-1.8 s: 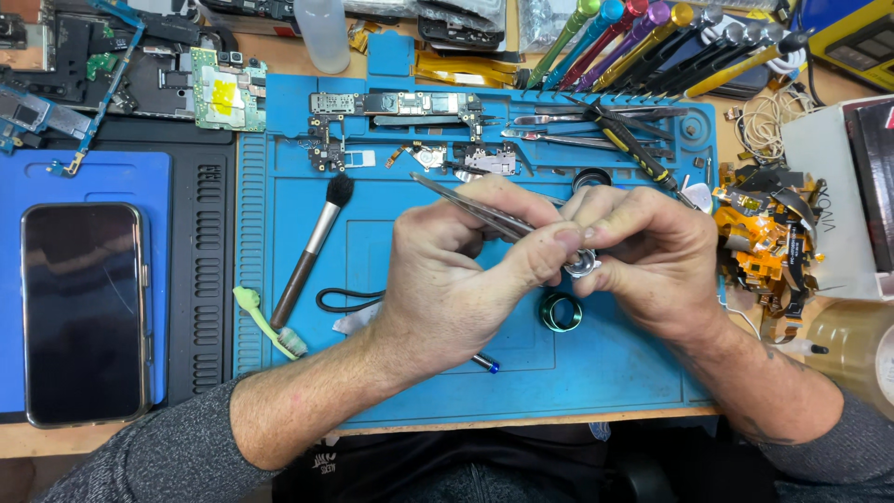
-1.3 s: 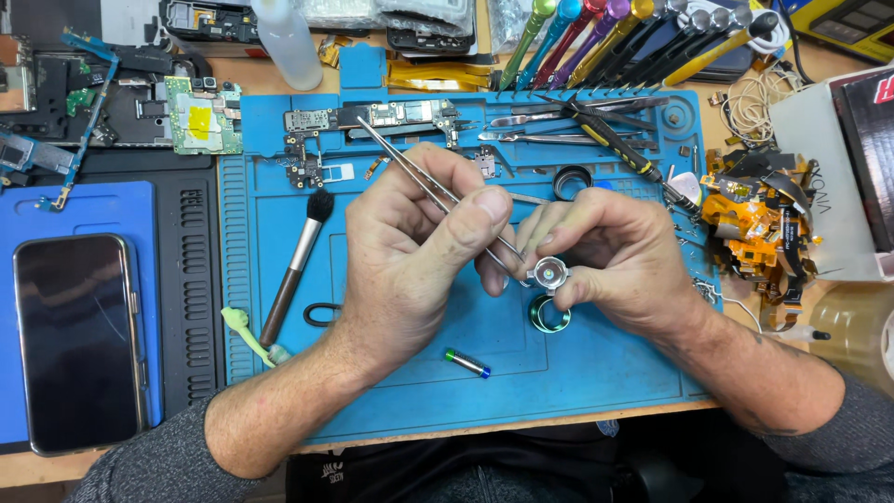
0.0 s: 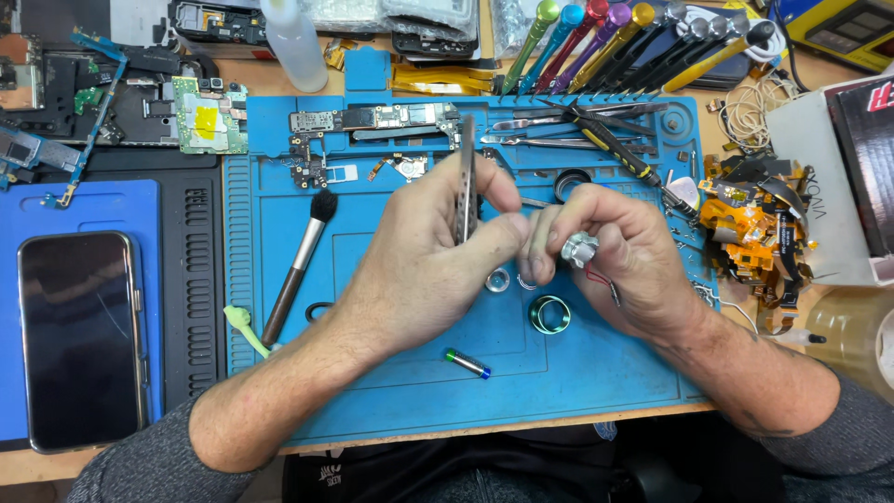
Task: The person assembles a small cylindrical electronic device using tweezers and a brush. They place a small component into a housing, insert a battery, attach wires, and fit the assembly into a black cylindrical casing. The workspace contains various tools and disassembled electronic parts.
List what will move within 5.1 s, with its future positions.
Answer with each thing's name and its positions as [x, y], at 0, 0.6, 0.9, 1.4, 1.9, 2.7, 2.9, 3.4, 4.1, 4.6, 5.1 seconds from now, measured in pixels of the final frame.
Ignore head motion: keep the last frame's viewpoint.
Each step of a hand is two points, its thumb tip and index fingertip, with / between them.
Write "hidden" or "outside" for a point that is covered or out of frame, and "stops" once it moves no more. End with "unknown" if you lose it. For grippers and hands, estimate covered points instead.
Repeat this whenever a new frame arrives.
silver curved tweezers: [465, 189] [477, 301] [469, 290] [478, 269] [441, 311] stops
silver LED module with red wires: [580, 250] [579, 217] [576, 226] [562, 231] [563, 201] [517, 239] [512, 251] [499, 265] [515, 245] [532, 249] [544, 257]
brown-handled brush with black bristles: [300, 265] [300, 265] [300, 265] [300, 265] [300, 265] [300, 265] [300, 265] [377, 233] [427, 261] [482, 263] [479, 270]
left hand: [519, 223]/[511, 218] [458, 347]/[421, 326] [450, 333]/[417, 311] [497, 292]/[441, 267] [456, 302]/[420, 287] [358, 165]/[298, 169] [331, 253]/[242, 235] [366, 229]/[363, 222] [404, 267]/[433, 268] [452, 282]/[469, 263] [458, 294]/[463, 273]
right hand: [610, 240]/[554, 250] [602, 207]/[594, 211] [593, 205]/[593, 228] [588, 218]/[578, 238] [566, 229]/[550, 181] [516, 267]/[504, 195] [503, 273]/[489, 236] [487, 292]/[482, 259] [504, 280]/[491, 241] [514, 265]/[511, 241] [521, 266]/[531, 245]

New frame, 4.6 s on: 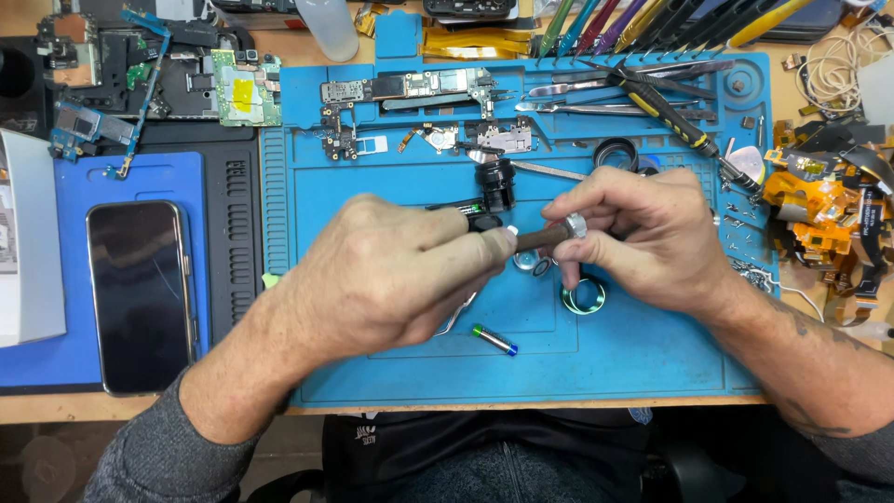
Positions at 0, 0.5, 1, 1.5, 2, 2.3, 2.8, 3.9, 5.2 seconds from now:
silver LED module with red wires: [574, 226] [589, 236] [590, 241] [598, 226] [588, 232] [588, 231] [577, 246] [525, 317] [513, 307]
brown-handled brush with black bristles: [520, 240] [516, 247] [514, 254] [515, 243] [448, 176] [460, 181] [436, 184] [409, 214] hidden
black and yellow screwdriver: [668, 117] [668, 117] [668, 117] [668, 117] [668, 117] [668, 117] [668, 117] [668, 117] [664, 147]
left hand: [487, 259]/[505, 240] [494, 272]/[500, 251] [498, 277]/[498, 268] [494, 271]/[504, 246] [446, 182]/[447, 183] [450, 192]/[447, 192] [411, 198]/[414, 184] [392, 204]/[371, 202] [416, 202]/[413, 205]
right hand: [554, 243]/[551, 217] [562, 244]/[574, 222] [563, 249]/[570, 229] [572, 249]/[574, 219] [583, 248]/[569, 223] [602, 247]/[567, 233] [585, 265]/[542, 240] [510, 354]/[518, 300] [689, 148]/[670, 131]

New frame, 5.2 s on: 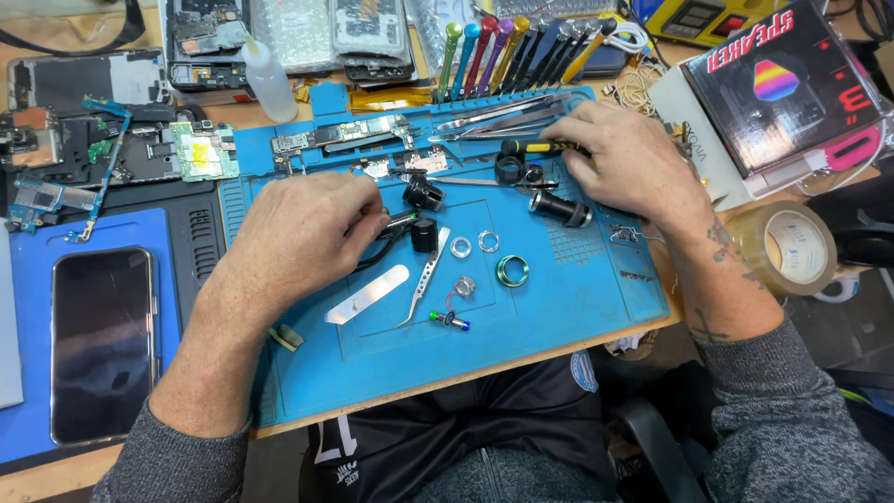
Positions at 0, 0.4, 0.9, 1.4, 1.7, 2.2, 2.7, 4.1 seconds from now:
flat metal spudger: hidden hidden [490, 131] [389, 180] hidden hidden hidden hidden
left hand: [372, 213]/[370, 216] [376, 216]/[361, 216] [383, 220]/[369, 221] [454, 173]/[465, 197] [405, 181]/[383, 240] [510, 231]/[468, 291] [516, 223]/[497, 280] [512, 232]/[499, 281]
right hand: [561, 150]/[547, 142] [517, 142]/[517, 123] [516, 138]/[515, 131] [452, 251]/[471, 228] [462, 288]/[467, 267] [459, 291]/[465, 273] [458, 287]/[478, 271] [457, 288]/[485, 271]

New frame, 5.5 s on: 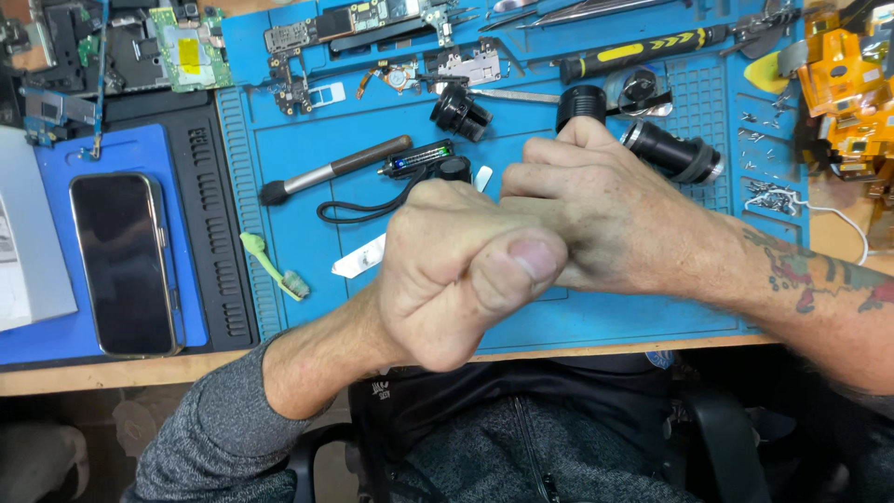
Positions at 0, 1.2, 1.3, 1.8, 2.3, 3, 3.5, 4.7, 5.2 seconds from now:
silver LED module with red wires: hidden hidden hidden [505, 249] hidden hidden [489, 238] hidden [563, 191]
flat metal spudger: hidden hidden hidden [106, 202] [286, 235] [157, 266] [164, 264] [253, 273] [297, 241]
left hand: [537, 247]/[515, 291] [546, 247]/[517, 290] [458, 205]/[504, 261] [129, 168]/[288, 262] [372, 186]/[363, 265] [237, 207]/[292, 273] [227, 236]/[283, 268] [289, 246]/[338, 227] [499, 178]/[473, 171]
right hand: [495, 247]/[531, 241] [503, 244]/[537, 240] [505, 253]/[534, 231] [506, 279]/[525, 238] [498, 257]/[529, 205] [477, 206]/[505, 225] [507, 217]/[516, 241] [526, 259]/[553, 258] [557, 186]/[578, 158]

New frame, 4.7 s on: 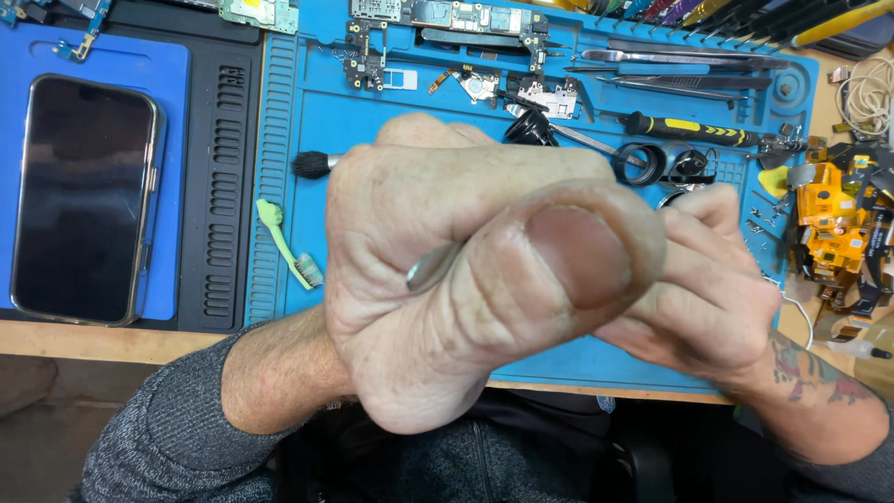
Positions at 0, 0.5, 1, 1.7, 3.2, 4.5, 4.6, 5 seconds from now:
silver LED module with red wires: hidden [621, 240] [652, 184] [664, 200] hidden [644, 188] [643, 187] [619, 192]
flat metal spudger: [432, 267] [404, 233] [389, 215] [412, 225] [399, 188] [393, 207] [401, 216] [418, 267]
left hand: [533, 252]/[525, 237] [634, 222]/[624, 210] [572, 208]/[609, 198] [655, 199]/[634, 203] [572, 225]/[567, 251] [629, 180]/[604, 186] [637, 179]/[600, 191] [591, 188]/[580, 225]
right hand: [586, 298]/[603, 300] [613, 234]/[645, 215] [651, 225]/[689, 172] [649, 236]/[682, 201] [578, 238]/[608, 242] [641, 225]/[639, 181] [638, 218]/[638, 181] [613, 205]/[620, 181]

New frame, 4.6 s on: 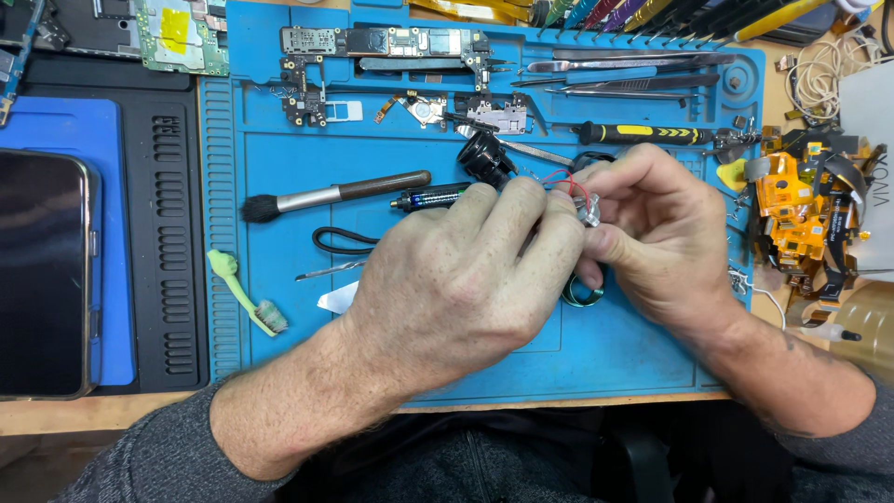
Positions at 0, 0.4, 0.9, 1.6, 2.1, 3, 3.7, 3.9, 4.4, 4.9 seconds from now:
silver LED module with red wires: [587, 210] [570, 209] [565, 212] [563, 199] [560, 205] [567, 198] [583, 189] [585, 190] [580, 194] [571, 205]
flat metal spudger: [331, 270] [364, 313] [363, 307] [376, 327] [366, 320] hidden [353, 284] [352, 287] [352, 275] [351, 264]
left hand: [573, 209]/[541, 220] [535, 213]/[530, 250] [546, 208]/[528, 254] [551, 204]/[537, 234] [545, 206]/[538, 243] [544, 198]/[535, 239] [547, 197]/[525, 237] [548, 198]/[528, 237] [543, 201]/[524, 237] [545, 193]/[530, 228]
right hand: [587, 239]/[587, 197] [568, 219]/[573, 193] [571, 221]/[561, 201] [556, 206]/[535, 190] [563, 214]/[532, 194] [559, 210]/[529, 197] [602, 192]/[543, 195] [606, 190]/[543, 194] [592, 199]/[541, 193] [574, 221]/[541, 188]

